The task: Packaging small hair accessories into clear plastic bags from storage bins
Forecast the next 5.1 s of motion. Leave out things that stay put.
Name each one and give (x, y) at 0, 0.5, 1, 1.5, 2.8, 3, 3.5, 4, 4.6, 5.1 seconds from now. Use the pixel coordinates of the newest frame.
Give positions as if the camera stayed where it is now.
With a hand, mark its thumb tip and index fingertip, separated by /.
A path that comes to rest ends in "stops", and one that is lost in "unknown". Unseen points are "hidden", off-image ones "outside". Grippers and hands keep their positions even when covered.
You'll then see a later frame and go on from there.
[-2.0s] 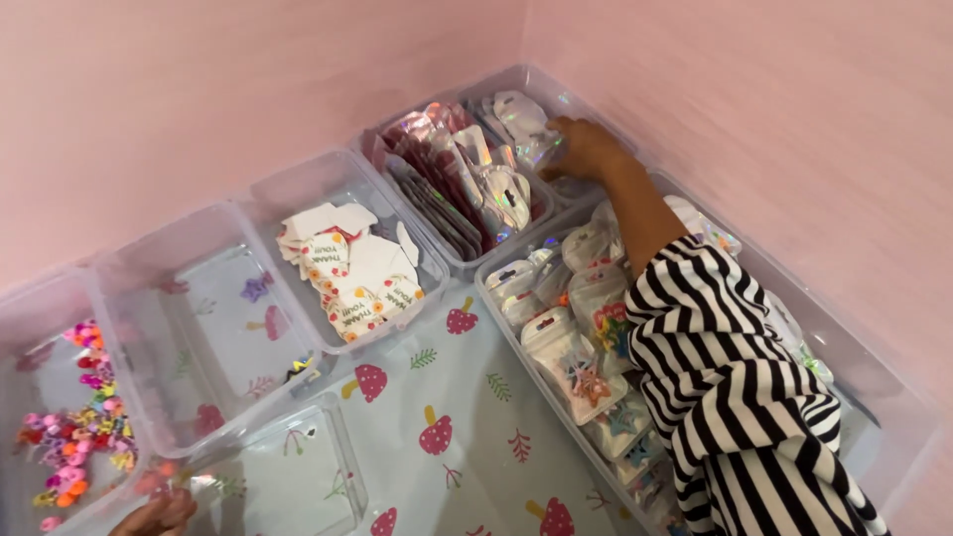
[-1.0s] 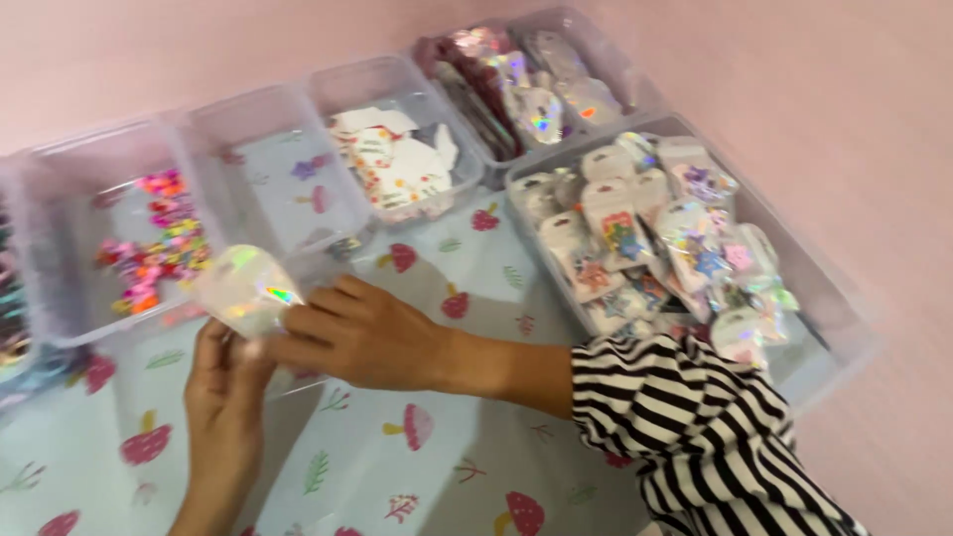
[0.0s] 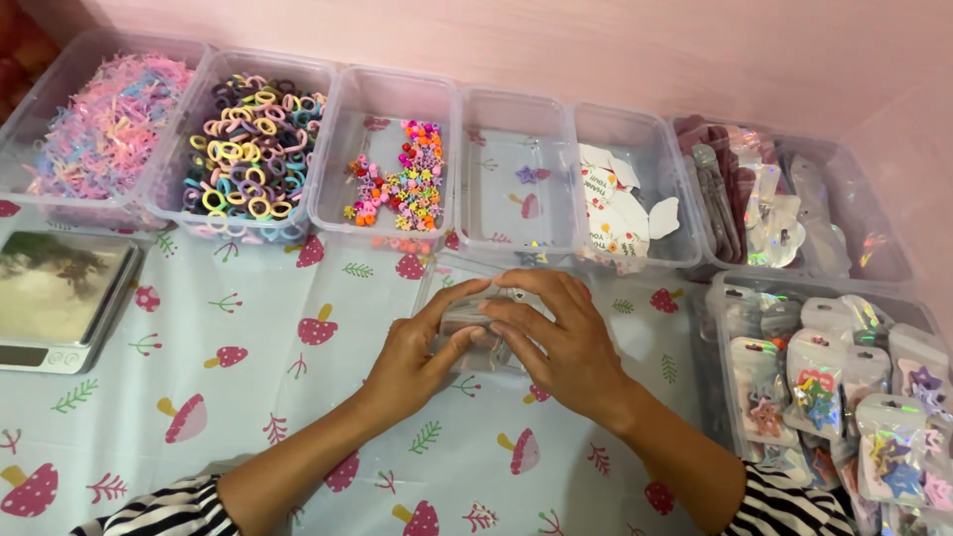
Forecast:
holographic clear zip pouch: (474, 317) (478, 313) (485, 323) (486, 325) (475, 328) (484, 327) (479, 297) (477, 276) stops
left hand: (476, 337)/(485, 290) (475, 337)/(487, 287) (482, 336)/(494, 289) (466, 320)/(505, 295) (483, 362)/(491, 317) (488, 362)/(496, 323) (470, 317)/(487, 296) (465, 285)/(493, 273) (475, 286)/(491, 265) (474, 284)/(487, 265)
right hand: (498, 322)/(484, 309) (496, 324)/(492, 309) (502, 325)/(494, 321) (501, 327)/(492, 327) (547, 307)/(540, 301) (536, 318)/(526, 306) (540, 283)/(523, 277) (535, 182)/(533, 184) (515, 240)/(536, 256) (480, 236)/(520, 240)

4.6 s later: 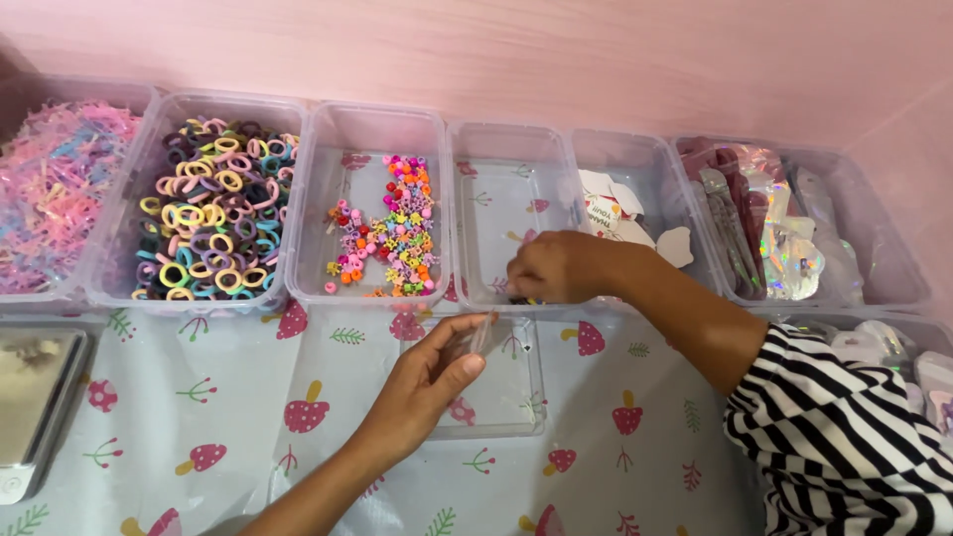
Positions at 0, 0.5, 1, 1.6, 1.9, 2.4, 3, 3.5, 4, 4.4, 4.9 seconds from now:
holographic clear zip pouch: (475, 339) (474, 337) (453, 327) (457, 352) (468, 395) (416, 364) (426, 366) (428, 361) (437, 360) (453, 370) (427, 365)
yellow star hair clip: hidden hidden (512, 318) (515, 341) (478, 392) (413, 394) (415, 396) (419, 393) (423, 394) (438, 406) (421, 394)
blue star hair clip: hidden hidden hidden (460, 402) (460, 402) (460, 402) (460, 402) (483, 378) (505, 355) (461, 335) (426, 370)
purple star hair clip: hidden hidden (498, 369) (429, 415) stops
left hand: (480, 358)/(493, 324) (478, 354)/(488, 323) (441, 327)/(478, 317) (448, 352)/(490, 332) (461, 395)/(509, 369) (398, 349)/(452, 325) (414, 348)/(460, 327) (417, 348)/(464, 331) (419, 331)/(476, 347) (439, 345)/(494, 362) (398, 333)/(467, 332)
right hand: (515, 287)/(538, 302) (476, 285)/(521, 289) (487, 282)/(496, 321) (540, 333)/(535, 322) (500, 394)/(492, 376) (472, 390)/(464, 376) (495, 377)/(477, 367) (494, 378)/(475, 376) (517, 347)/(492, 346) (493, 361)/(466, 336) (516, 418)/(499, 394)

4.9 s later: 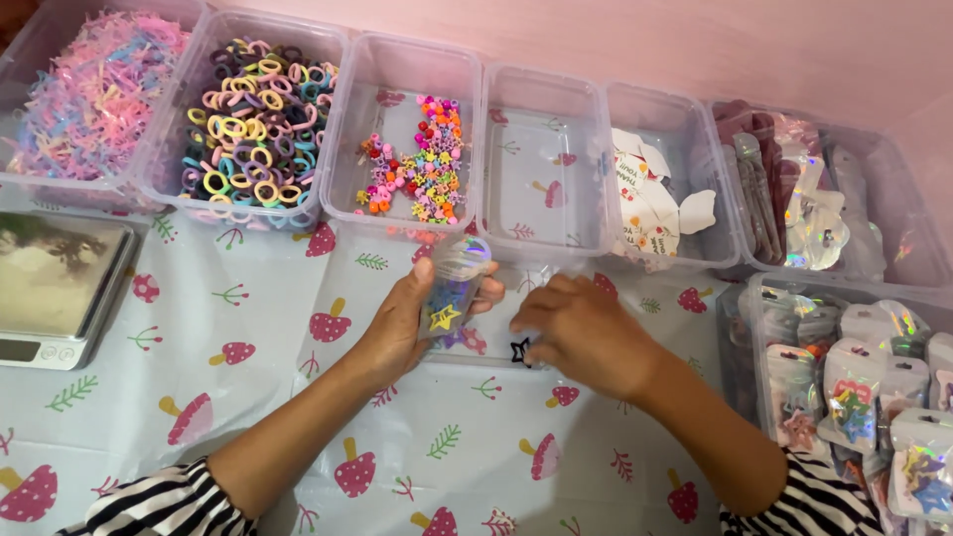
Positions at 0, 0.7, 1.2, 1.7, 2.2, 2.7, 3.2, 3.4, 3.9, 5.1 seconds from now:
holographic clear zip pouch: (451, 292) (477, 301) (422, 278) (442, 286) (471, 297) (457, 300) (460, 298) (457, 296) (461, 297) (466, 294)
yellow star hair clip: (444, 316) (432, 312) (424, 309) (436, 314) (442, 318) (449, 323) (453, 318) (453, 316) (455, 316) (460, 315)
blue star hair clip: (448, 298) (432, 292) (421, 288) (437, 299) hidden hidden hidden hidden hidden hidden
black star hair clip: (521, 350) (493, 278) (422, 283) (440, 290) hidden hidden hidden hidden hidden hidden
purple star hair clip: (448, 338) (448, 338) (448, 338) (467, 308) (491, 270) hidden hidden hidden hidden hidden
white-backed sticker: (695, 211) (695, 211) (695, 211) (695, 211) (695, 211) hidden hidden hidden (654, 135) hidden
left hand: (428, 256)/(491, 267) (473, 291)/(514, 288) (377, 245)/(463, 247) (415, 259)/(479, 258) (457, 291)/(502, 280) (442, 282)/(490, 270) (444, 284)/(487, 276) (440, 285)/(484, 279) (444, 287)/(487, 283) (449, 283)/(494, 282)
right hand: (529, 355)/(515, 331) (515, 281)/(509, 270) (464, 340)/(451, 323) (519, 307)/(508, 313) (525, 271)/(523, 261) (683, 153)/(678, 144) (677, 153)/(662, 142) (642, 167)/(644, 139) (680, 146)/(663, 114) (648, 207)/(641, 170)

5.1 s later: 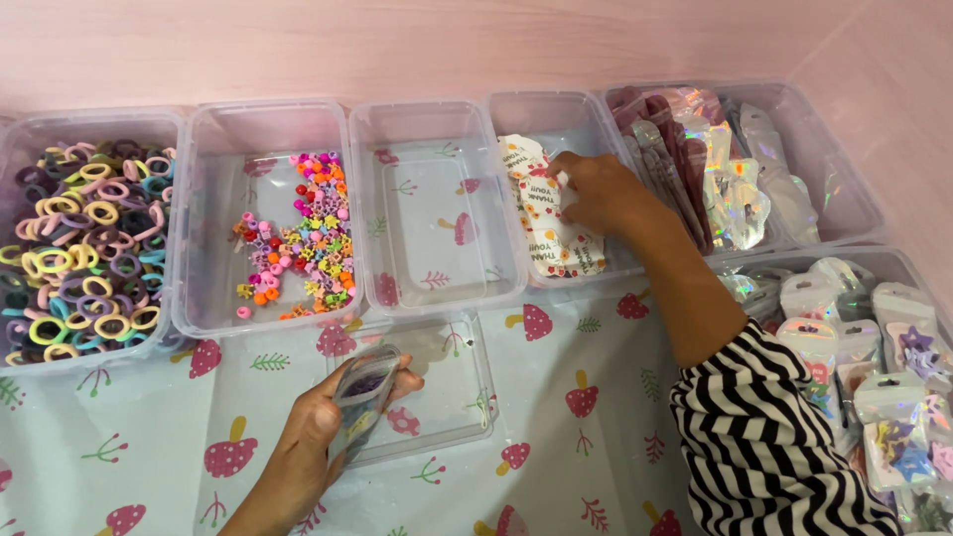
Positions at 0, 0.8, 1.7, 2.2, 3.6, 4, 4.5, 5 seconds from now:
holographic clear zip pouch: (363, 399) (362, 407) (392, 396) (396, 405) (394, 400) (392, 386) (397, 393) (404, 394)
yellow star hair clip: (360, 426) (356, 434) (393, 426) (389, 438) (396, 436) (392, 429) (397, 429) (403, 429)
blue star hair clip: hidden hidden (390, 400) (390, 419) (388, 420) (383, 413) (387, 413) (397, 412)
purple star hair clip: hidden hidden (394, 379) hidden (391, 405) (387, 400) (392, 402) hidden
pink thank-you sticker: hidden (547, 166) (420, 348) (397, 386) (398, 400) (395, 394) (405, 397) (418, 397)
left hand: (327, 407)/(404, 363) (329, 407)/(405, 358) (355, 365)/(445, 354) (377, 381)/(452, 364) (370, 360)/(441, 363) (346, 353)/(435, 354) (364, 351)/(406, 403) (401, 374)/(415, 373)
right hand: (567, 219)/(551, 180) (566, 173)/(539, 145) (428, 348)/(417, 315) (434, 348)/(397, 358) (418, 393)/(379, 343) (418, 371)/(391, 317) (427, 361)/(406, 310) (432, 368)/(405, 318)

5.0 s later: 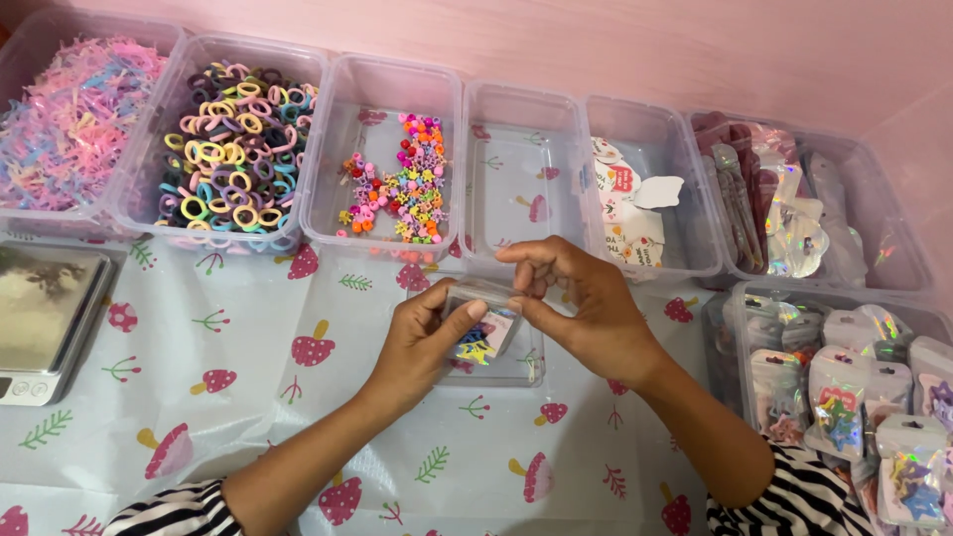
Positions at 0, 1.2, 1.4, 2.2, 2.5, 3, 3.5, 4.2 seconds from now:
holographic clear zip pouch: (481, 323) (486, 333) (484, 334) (504, 285) (523, 262) (597, 246) outside outside
yellow star hair clip: (475, 351) (488, 356) (486, 361) (498, 312) (516, 288) (590, 276) (950, 399) outside
blue star hair clip: (472, 337) (482, 346) (480, 349) (490, 298) (509, 273) (577, 255) (933, 369) outside
purple star hair clip: hidden hidden (488, 340) (499, 288) (517, 266) (585, 245) hidden hidden
pink thank-you sticker: (493, 328) (496, 341) (495, 343) (509, 288) (524, 266) (596, 245) hidden hidden
left hand: (480, 307)/(490, 310) (481, 316)/(479, 309) (482, 316)/(480, 308) (455, 286)/(473, 263) (431, 266)/(446, 245) (463, 308)/(472, 280) (462, 308)/(468, 282) (458, 298)/(463, 278)
right hand: (511, 305)/(502, 255) (504, 314)/(485, 264) (501, 316)/(481, 268) (533, 268)/(527, 222) (547, 249)/(548, 203) (622, 225)/(636, 180) outside outside

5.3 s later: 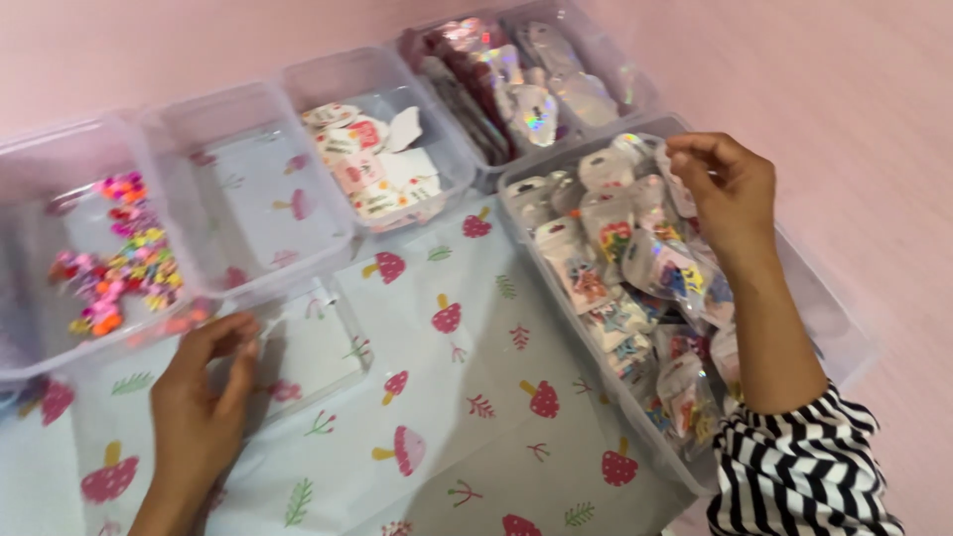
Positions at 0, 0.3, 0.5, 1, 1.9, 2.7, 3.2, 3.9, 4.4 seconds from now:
holographic clear zip pouch: (587, 100) (587, 100) (587, 100) (587, 100) (584, 53) (265, 352) (270, 324) (276, 333) (268, 333)
left hand: (249, 347)/(246, 318) (250, 348)/(248, 318) (253, 350)/(253, 320) (247, 351)/(246, 325) (243, 352)/(244, 332) (256, 349)/(240, 322) (250, 341)/(254, 345) (256, 344)/(259, 353) (245, 341)/(250, 347)
right hand: (678, 156)/(672, 144) (652, 157)/(642, 147) (637, 139)/(623, 125) (590, 62)/(582, 58) (572, 81)/(584, 19) (235, 381)/(174, 303) (273, 348)/(225, 307) (276, 325)/(244, 316) (268, 318)/(236, 313)

